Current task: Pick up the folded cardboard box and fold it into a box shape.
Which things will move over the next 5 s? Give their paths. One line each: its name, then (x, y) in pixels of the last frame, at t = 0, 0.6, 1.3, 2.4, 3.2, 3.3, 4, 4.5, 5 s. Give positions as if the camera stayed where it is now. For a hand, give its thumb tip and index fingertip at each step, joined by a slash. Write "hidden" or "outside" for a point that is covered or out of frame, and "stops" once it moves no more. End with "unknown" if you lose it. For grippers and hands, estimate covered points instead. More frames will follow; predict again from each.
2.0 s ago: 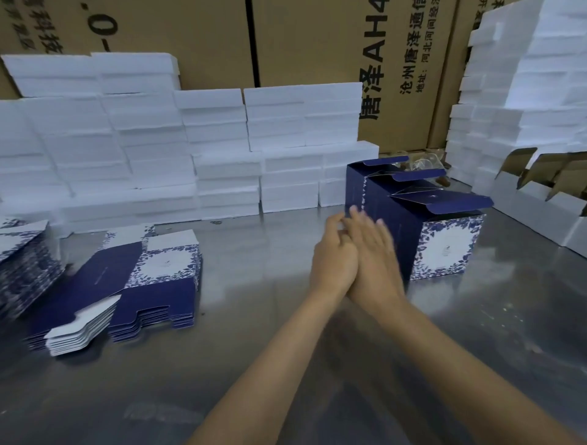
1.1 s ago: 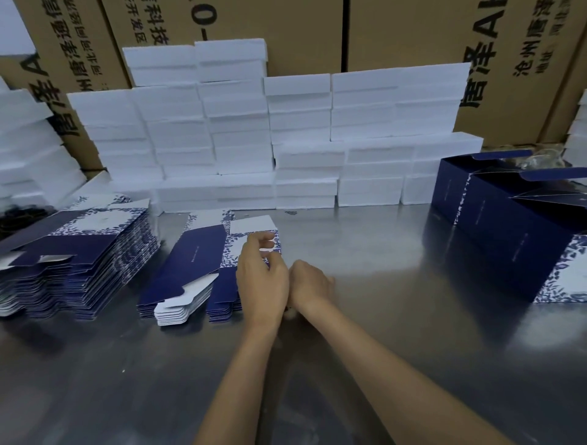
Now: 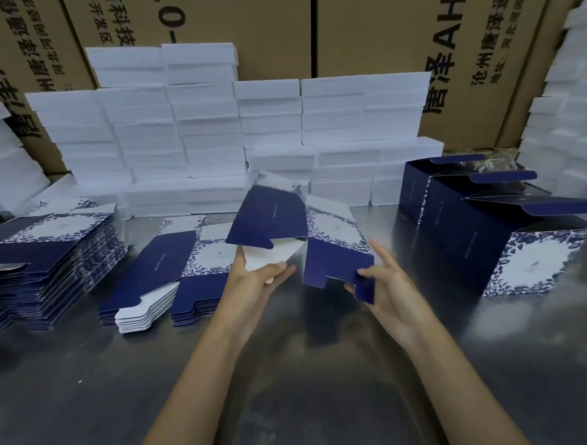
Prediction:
navy floral cardboard box: (303, 231) (344, 225) (329, 258) (338, 256) (305, 256) (305, 256) (307, 258) (319, 256) (326, 258)
left hand: (284, 264)/(261, 237) (270, 279)/(305, 237) (287, 270)/(278, 246) (320, 285)/(302, 233) (294, 268)/(288, 248) (294, 268)/(288, 248) (299, 272)/(290, 249) (320, 286)/(309, 243) (312, 261)/(311, 239)
right hand: (356, 272)/(364, 236) (379, 235)/(352, 238) (369, 263)/(360, 253) (385, 243)/(359, 245) (326, 290)/(338, 280) (329, 295)/(345, 296) (330, 275)/(358, 291) (334, 253)/(340, 233) (333, 262)/(337, 243)

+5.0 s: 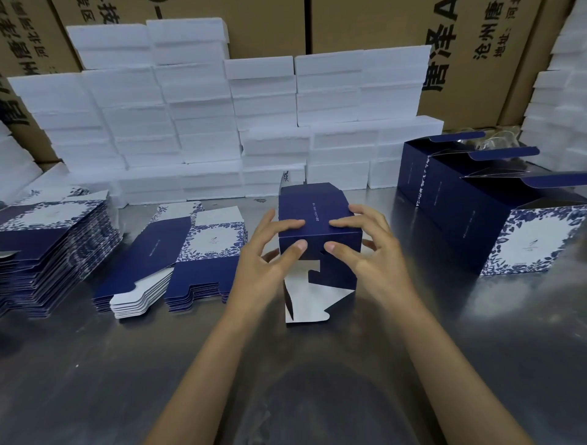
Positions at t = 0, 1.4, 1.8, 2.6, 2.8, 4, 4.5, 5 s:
navy floral cardboard box: (317, 239) (311, 227) (325, 236) (322, 241) (321, 242) (315, 235) stops
left hand: (306, 243)/(304, 221) (277, 252)/(275, 226) (329, 293)/(336, 308) (317, 243)/(318, 230) (306, 244)/(309, 229) (317, 265)/(301, 223) (309, 277)/(290, 211) (287, 243)/(271, 218)
right hand: (327, 244)/(331, 224) (352, 255)/(340, 235) (335, 246)/(330, 218) (324, 244)/(326, 232) (330, 246)/(329, 230) (322, 274)/(331, 231) (331, 248)/(342, 239) (357, 217)/(343, 228)

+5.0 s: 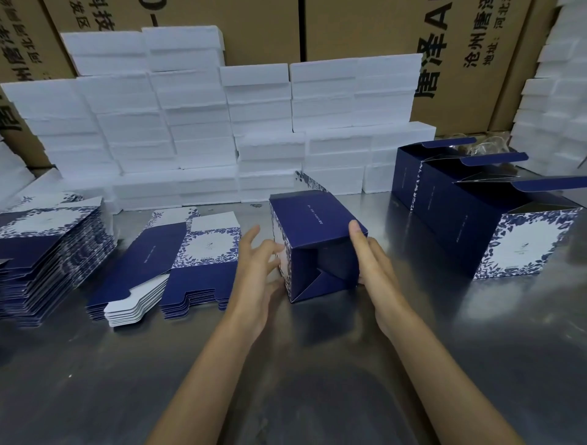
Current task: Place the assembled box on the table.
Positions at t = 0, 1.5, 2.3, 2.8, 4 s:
navy floral cardboard box: (315, 242) (332, 255) (331, 257) (327, 262) (325, 276)
left hand: (283, 249)/(267, 223) (301, 224)/(283, 246) (292, 205)/(281, 221) (301, 229)/(301, 219) (293, 240)/(278, 210)
right hand: (352, 222)/(339, 233) (346, 232)/(362, 197) (354, 237)/(359, 202) (375, 201)/(350, 203) (351, 225)/(374, 237)

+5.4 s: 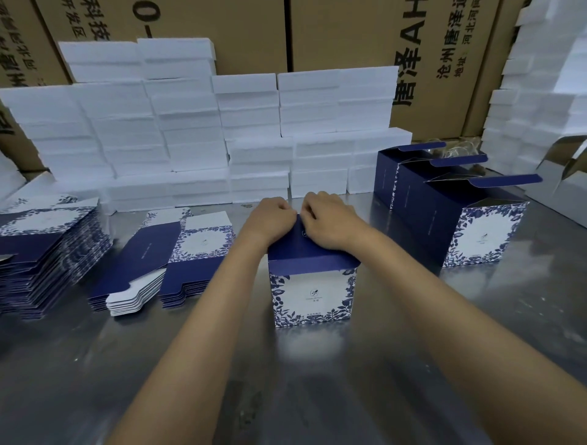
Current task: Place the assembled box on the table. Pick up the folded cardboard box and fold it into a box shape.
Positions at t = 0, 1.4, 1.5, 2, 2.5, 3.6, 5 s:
navy floral cardboard box: (312, 273) (314, 275) (313, 271) (312, 255) (312, 254) (359, 208) (367, 182)
left hand: (288, 212)/(297, 215) (268, 218)/(267, 220) (274, 215)/(271, 215) (312, 223)/(304, 226) (299, 248)/(299, 237) (347, 235)/(356, 195) (299, 231)/(300, 199)
right hand: (304, 211)/(307, 216) (318, 198)/(323, 202) (306, 208)/(310, 214) (310, 249)/(306, 227) (319, 250)/(314, 232) (358, 231)/(377, 194) (301, 250)/(303, 232)

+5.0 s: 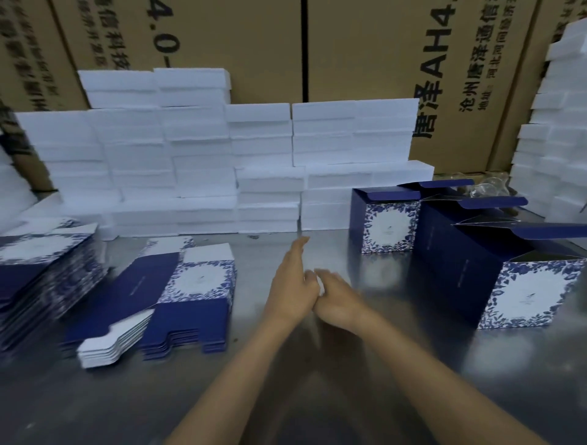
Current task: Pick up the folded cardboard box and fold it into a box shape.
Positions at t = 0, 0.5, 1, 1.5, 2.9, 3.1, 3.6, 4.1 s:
navy floral cardboard box: (158, 296) (158, 296) (170, 292) (289, 231) (306, 276) (307, 276) (300, 302) (320, 287)
left hand: (305, 274)/(309, 237) (215, 280)/(219, 259) (218, 281)/(224, 257) (245, 269)/(204, 237) (260, 280)/(258, 266) (260, 275)/(259, 266) (239, 256)/(252, 270) (299, 326)/(291, 258)
right hand: (308, 296)/(311, 273) (234, 328)/(237, 319) (233, 296)/(241, 296) (339, 279)/(340, 254) (353, 294)/(338, 285) (357, 285)/(345, 274) (349, 285)/(336, 282) (373, 267)/(346, 274)

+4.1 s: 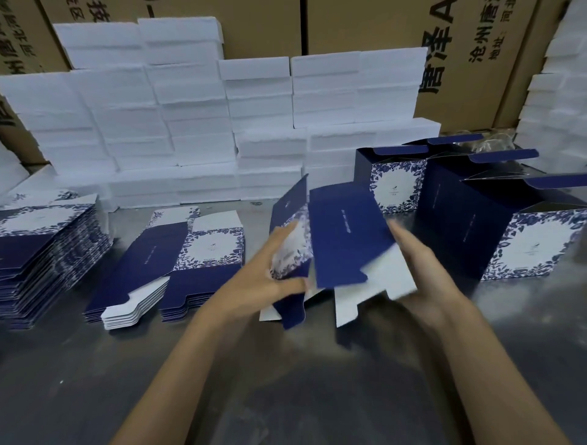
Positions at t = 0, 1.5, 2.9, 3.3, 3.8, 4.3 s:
navy floral cardboard box: (330, 246) (304, 240) (303, 239) (308, 242) stops
left hand: (312, 283)/(300, 218) (286, 250)/(288, 227) (295, 250)/(294, 225) (307, 276)/(302, 223) (302, 241)/(304, 230) (301, 242)/(304, 225)
right hand: (384, 224)/(356, 232) (328, 276)/(353, 286) (347, 227)/(351, 229) (311, 247)/(318, 224) (310, 238)/(310, 228) (316, 240)/(315, 223)

